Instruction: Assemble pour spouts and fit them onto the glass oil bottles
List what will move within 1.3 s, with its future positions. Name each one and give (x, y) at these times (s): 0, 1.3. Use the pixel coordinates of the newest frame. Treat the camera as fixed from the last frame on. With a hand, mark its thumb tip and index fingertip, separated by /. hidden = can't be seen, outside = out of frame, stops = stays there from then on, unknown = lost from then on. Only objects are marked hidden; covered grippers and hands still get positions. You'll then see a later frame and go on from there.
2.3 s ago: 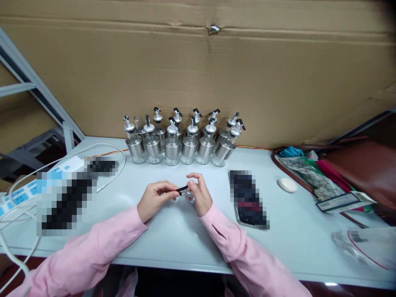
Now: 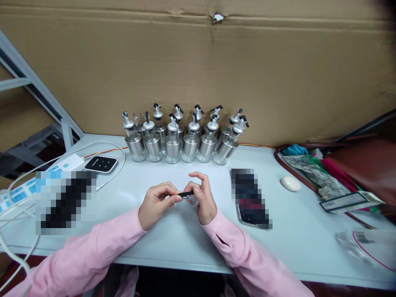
right hand: (194, 186)/(190, 177) (188, 186)/(181, 177)

